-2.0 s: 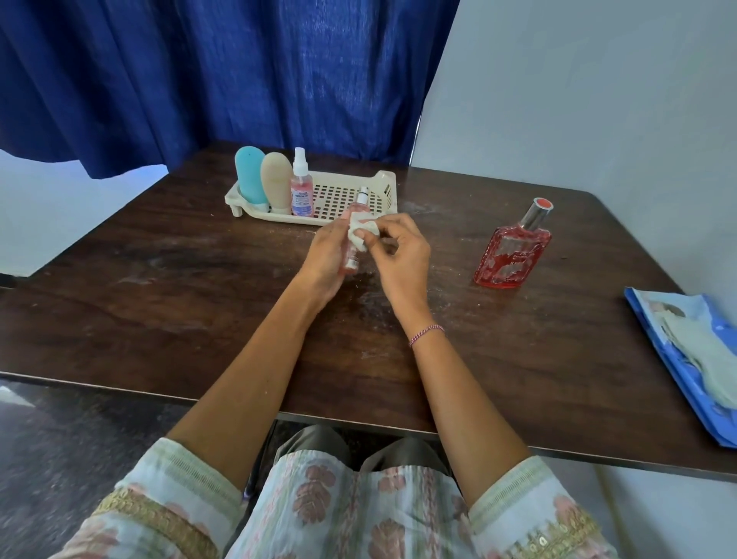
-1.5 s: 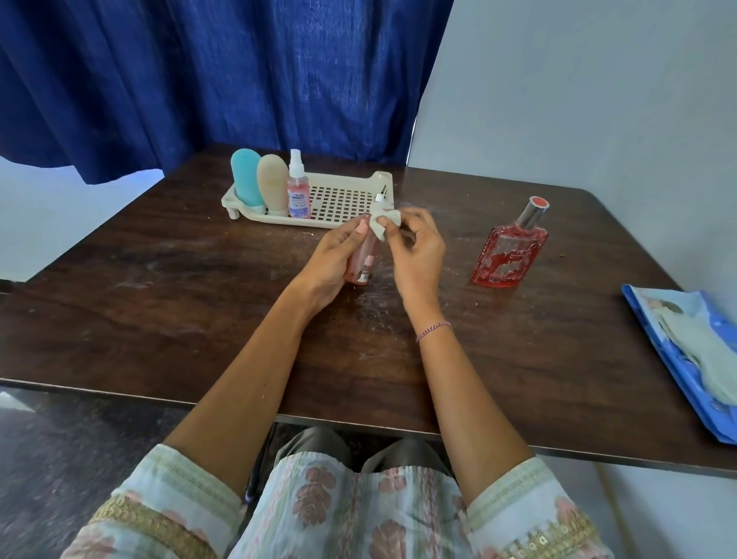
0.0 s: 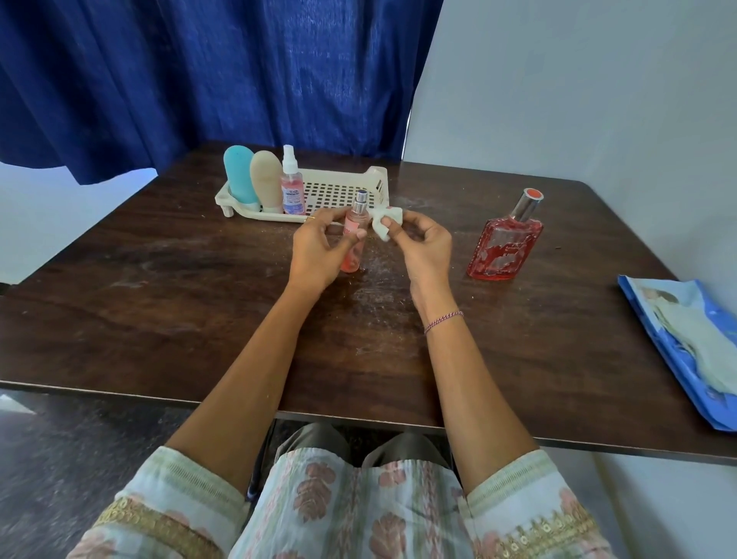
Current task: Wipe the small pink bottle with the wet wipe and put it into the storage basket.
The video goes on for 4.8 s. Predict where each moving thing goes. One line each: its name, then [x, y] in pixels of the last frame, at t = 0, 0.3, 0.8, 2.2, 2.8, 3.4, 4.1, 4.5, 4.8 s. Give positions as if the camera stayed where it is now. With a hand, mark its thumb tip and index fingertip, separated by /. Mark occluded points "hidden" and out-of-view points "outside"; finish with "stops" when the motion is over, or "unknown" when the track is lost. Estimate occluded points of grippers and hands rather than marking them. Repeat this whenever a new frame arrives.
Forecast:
small pink bottle with silver nozzle: [355, 232] [353, 232] [349, 233] [348, 237] [348, 236] [326, 184] [316, 188] stops
crumpled white wet wipe: [387, 221] [384, 222] [383, 234] [355, 295] stops
left hand: [361, 228]/[346, 203] [362, 229]/[345, 205] [367, 237]/[343, 208] [350, 286]/[345, 274] [334, 262]/[336, 242] [318, 201]/[311, 186] [318, 209]/[307, 193] stops
right hand: [384, 221]/[392, 211] [383, 222]/[391, 212] [382, 234]/[390, 224] [356, 287]/[359, 279] [351, 254]/[362, 245] [329, 199]/[337, 189] [322, 199]/[326, 188] [325, 202]/[321, 193] [329, 204]/[321, 199]

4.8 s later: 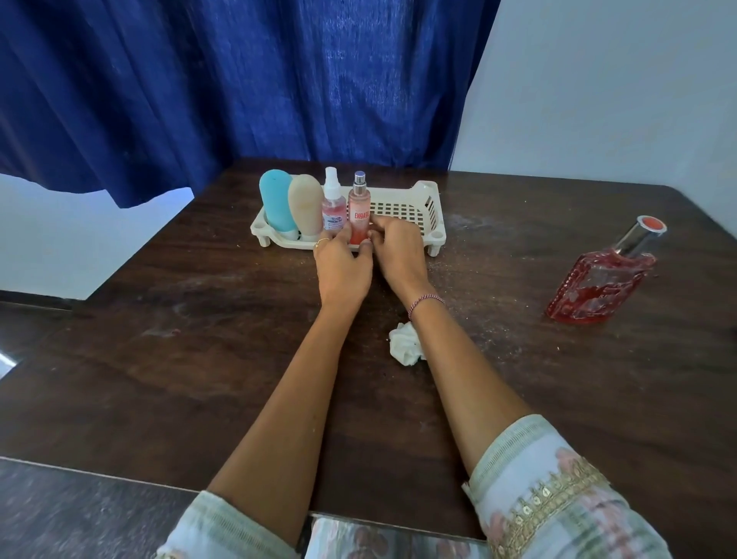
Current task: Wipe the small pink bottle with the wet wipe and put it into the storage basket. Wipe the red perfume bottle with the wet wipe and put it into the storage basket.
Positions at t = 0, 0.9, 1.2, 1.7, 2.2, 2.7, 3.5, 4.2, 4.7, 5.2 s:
crumpled white wet wipe: [405, 343] [405, 343] [405, 343] [405, 343] [405, 343] [405, 343] [405, 343] [410, 347] [452, 254] [428, 271]
red perfume bottle: [601, 280] [601, 280] [601, 280] [601, 280] [603, 282] [541, 269] [429, 274] [432, 281] [432, 281] [417, 284]
left hand: [366, 237]/[350, 223] [349, 239]/[345, 222] [375, 249]/[372, 234] [500, 245]/[499, 229] [587, 272]/[575, 246] [523, 258]/[511, 237] [405, 263]/[388, 240] [395, 310]/[392, 318] [442, 209]/[446, 181] [435, 226]/[440, 196]
right hand: [375, 231]/[366, 224] [391, 229]/[385, 211] [401, 245]/[396, 226] [557, 243]/[545, 214] [636, 288]/[639, 266] [569, 271]/[578, 254] [449, 271]/[459, 253] [401, 345]/[408, 325] [473, 249]/[474, 234] [425, 277]/[430, 260]

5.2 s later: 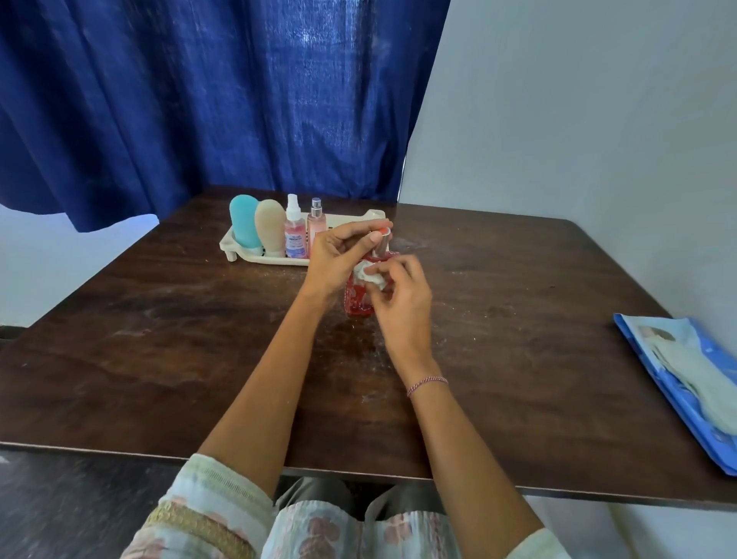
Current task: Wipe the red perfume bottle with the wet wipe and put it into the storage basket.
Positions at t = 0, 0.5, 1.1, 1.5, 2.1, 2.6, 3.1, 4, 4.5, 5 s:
crumpled white wet wipe: [368, 274] [363, 281] [363, 281] [365, 274] [358, 299] [386, 274] [384, 275] [390, 296] [401, 258] [399, 261]
right hand: [367, 281]/[370, 267] [358, 284]/[360, 272] [376, 293]/[371, 282] [371, 286]/[369, 273] [363, 307]/[361, 297] [389, 285]/[387, 269] [383, 283]/[386, 270] [391, 301]/[389, 291] [405, 262]/[404, 247] [406, 263]/[401, 247]

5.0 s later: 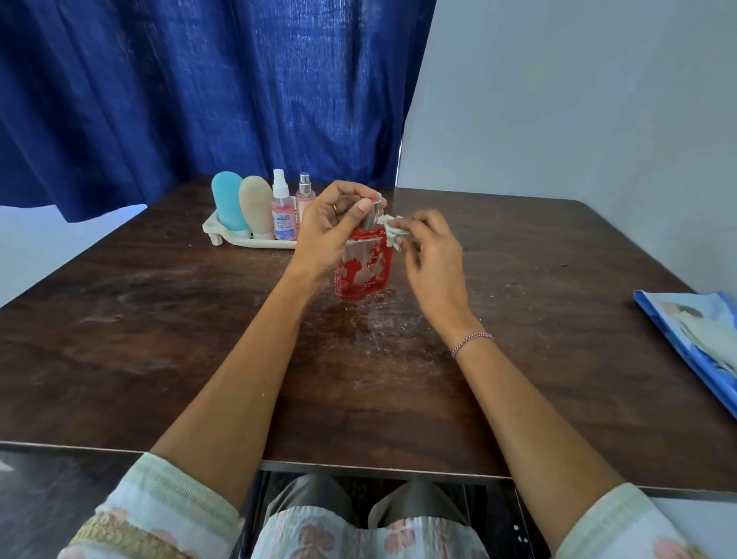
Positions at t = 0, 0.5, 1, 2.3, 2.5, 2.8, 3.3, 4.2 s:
crumpled white wet wipe: [394, 232] [381, 254] [389, 232] [384, 236] [377, 267] [379, 258] [372, 249] [377, 240]
left hand: [370, 202]/[375, 194] [356, 193]/[364, 184] [359, 195]/[369, 191] [375, 210]/[367, 187] [372, 210]/[365, 187] [372, 207]/[363, 188] [371, 207]/[367, 192] [375, 209]/[383, 197]
right hand: [402, 235]/[396, 219] [384, 261]/[380, 246] [392, 239]/[389, 225] [387, 244]/[392, 233] [382, 274]/[385, 260] [378, 268]/[382, 254] [374, 254]/[378, 241] [387, 242]/[378, 230]

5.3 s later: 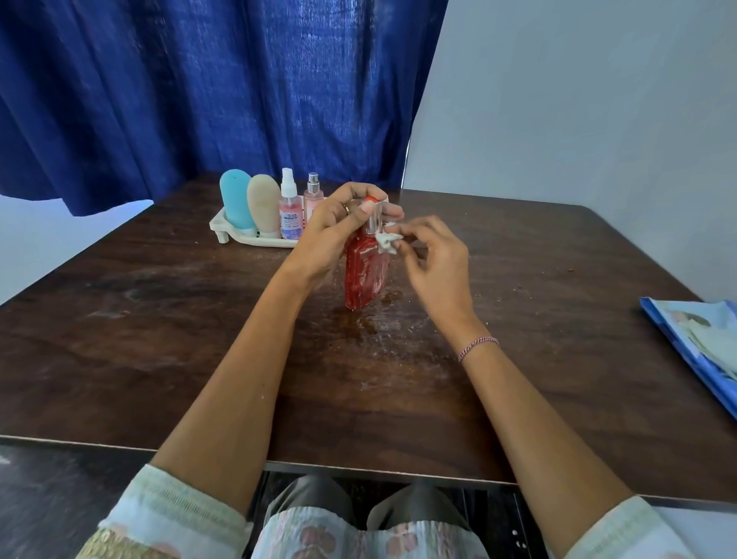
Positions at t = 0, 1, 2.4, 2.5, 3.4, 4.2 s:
crumpled white wet wipe: [388, 240] [404, 238] [386, 272] [386, 260] [361, 285] [372, 270]
left hand: [375, 203]/[387, 195] [393, 212]/[391, 201] [360, 198]/[364, 190] [359, 197]/[362, 190] [344, 195]/[347, 192] [342, 192]/[341, 191]
right hand: [397, 240]/[393, 225] [412, 233]/[407, 230] [388, 280]/[388, 269] [388, 268]/[387, 255] [358, 288]/[367, 276] [374, 280]/[367, 269]

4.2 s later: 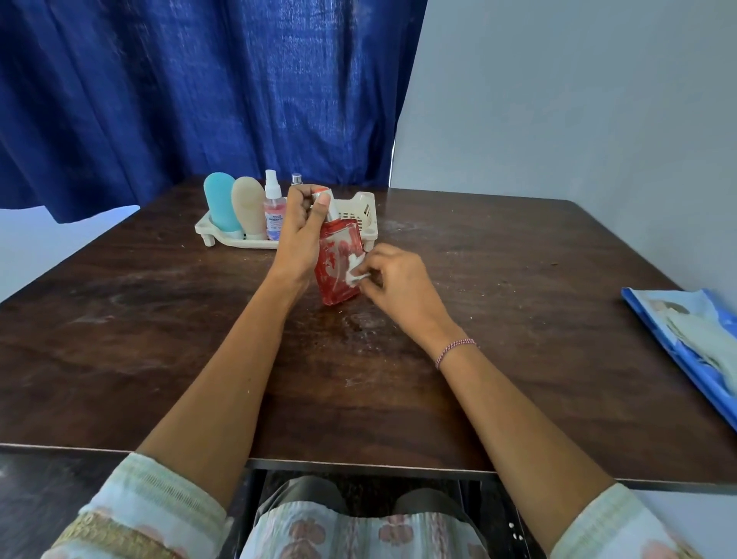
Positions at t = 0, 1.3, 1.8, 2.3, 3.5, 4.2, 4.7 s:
crumpled white wet wipe: [356, 269] [343, 246] [342, 244] [342, 286] [382, 245] [355, 288] [361, 272]
red perfume bottle: [339, 257] [339, 263] [340, 264] [342, 253] [357, 259] [351, 256] [347, 259]
left hand: [324, 192]/[323, 191] [343, 195]/[338, 194] [345, 197]/[342, 195] [341, 197]/[346, 189] [352, 202]/[369, 186] [364, 214]/[367, 184] [365, 214]/[365, 188]
right hand: [358, 278]/[351, 268] [346, 256]/[346, 229] [349, 251]/[345, 230] [346, 286]/[342, 273] [379, 245]/[378, 225] [358, 288]/[356, 279] [358, 283]/[363, 264]

